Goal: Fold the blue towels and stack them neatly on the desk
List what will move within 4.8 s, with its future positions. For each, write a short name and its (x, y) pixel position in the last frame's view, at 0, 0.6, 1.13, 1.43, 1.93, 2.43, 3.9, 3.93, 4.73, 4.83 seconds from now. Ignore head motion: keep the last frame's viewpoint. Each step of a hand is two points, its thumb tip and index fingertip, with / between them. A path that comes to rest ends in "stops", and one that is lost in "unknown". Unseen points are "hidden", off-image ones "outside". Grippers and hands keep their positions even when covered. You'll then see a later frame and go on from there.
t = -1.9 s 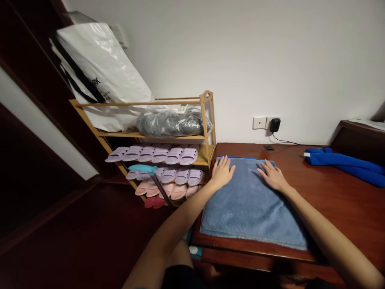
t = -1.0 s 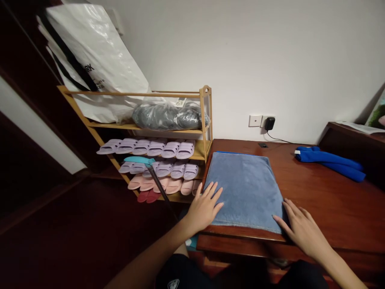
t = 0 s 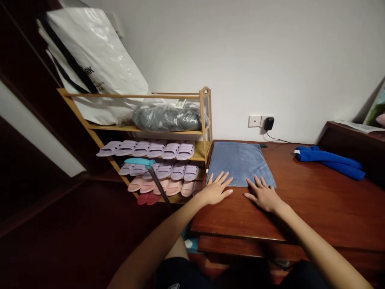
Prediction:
grey-blue folded towel stack: (239, 163) (237, 157) stops
bright blue towel with white tag: (328, 158) (328, 158) (328, 158) (328, 158) (325, 156) (326, 155) (293, 187) (290, 190) (267, 211) (268, 211)
rolled bright blue towel: (344, 169) (344, 169) (344, 169) (344, 169) (344, 169) (344, 169) (286, 167) (285, 167) (328, 172) (328, 172)
left hand: (232, 191)/(233, 179) (229, 177)/(231, 169) (228, 174)/(230, 164) (228, 174)/(229, 164) (228, 175)/(229, 164) (228, 174)/(228, 163) (277, 213)/(285, 199) (273, 215)/(282, 201) (220, 193)/(231, 189) (228, 182)/(238, 181)
right hand: (245, 194)/(247, 180) (240, 182)/(245, 171) (273, 169)/(276, 163) (289, 161)/(297, 156) (292, 164)/(298, 165) (290, 161)/(295, 159) (314, 188)/(320, 181) (315, 187)/(321, 181) (283, 214)/(282, 211) (283, 216)/(287, 217)

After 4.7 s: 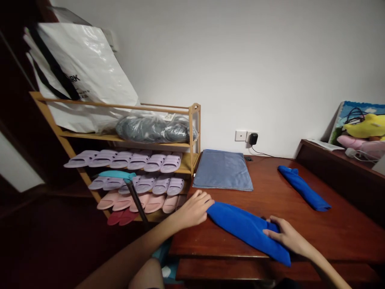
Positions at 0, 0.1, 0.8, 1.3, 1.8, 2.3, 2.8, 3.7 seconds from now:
bright blue towel with white tag: (248, 228) (248, 227) (234, 236) (240, 230) (234, 233) (240, 229) (255, 226) (258, 229)
left hand: (205, 210)/(216, 205) (213, 197)/(222, 196) (228, 224)/(234, 210) (210, 226)/(208, 203) (218, 204)/(219, 201) (203, 190)/(207, 190) (215, 204)/(218, 190) (193, 230)/(202, 210)
right hand: (264, 230)/(265, 226) (265, 232)/(269, 233) (229, 254)/(222, 234) (287, 226)/(283, 219) (223, 204)/(227, 205) (251, 199)/(256, 200) (286, 189)/(290, 185) (310, 204)/(308, 198)

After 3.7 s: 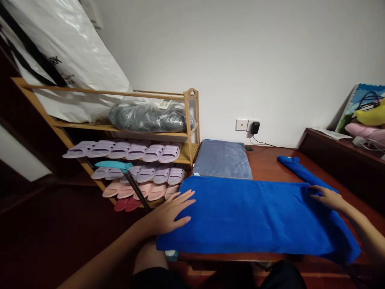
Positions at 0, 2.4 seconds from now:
left hand: (190, 217)/(200, 199) (188, 165)/(188, 168)
right hand: (310, 193)/(308, 187) (316, 176)/(318, 178)

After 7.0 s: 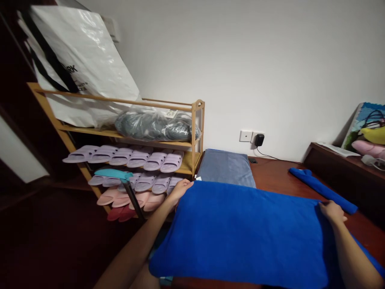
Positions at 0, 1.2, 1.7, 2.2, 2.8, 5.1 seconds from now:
bright blue towel with white tag: (253, 233) (259, 228) (263, 228) stops
left hand: (196, 182)/(191, 186) (206, 228)/(211, 206) (199, 239)/(205, 214) (204, 242)/(211, 215) unknown
right hand: (320, 200)/(320, 202) (303, 200)/(308, 195) unknown

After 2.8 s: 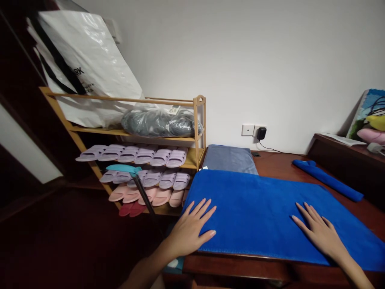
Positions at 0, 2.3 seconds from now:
right hand: (296, 223)/(297, 205) (291, 243)/(290, 215)

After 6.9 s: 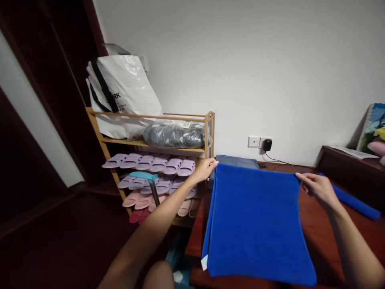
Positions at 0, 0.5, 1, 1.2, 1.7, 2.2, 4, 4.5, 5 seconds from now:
bright blue towel with white tag: (257, 221) (248, 218) (243, 215) (244, 218) (245, 218) (243, 218) (242, 219) (245, 224) (247, 225)
left hand: (218, 162)/(213, 169) (221, 168)/(218, 172) (228, 178)/(227, 172) (231, 183)/(230, 175) (218, 247)/(227, 224) (210, 258)/(225, 248) (204, 227)/(217, 219) (225, 220)/(223, 201) (233, 186)/(231, 177)
right hand: (296, 174)/(298, 183) (273, 175)/(279, 184) (257, 181)/(257, 176) (251, 187)/(251, 179) (266, 246)/(262, 221) (277, 273)/(267, 235) unknown

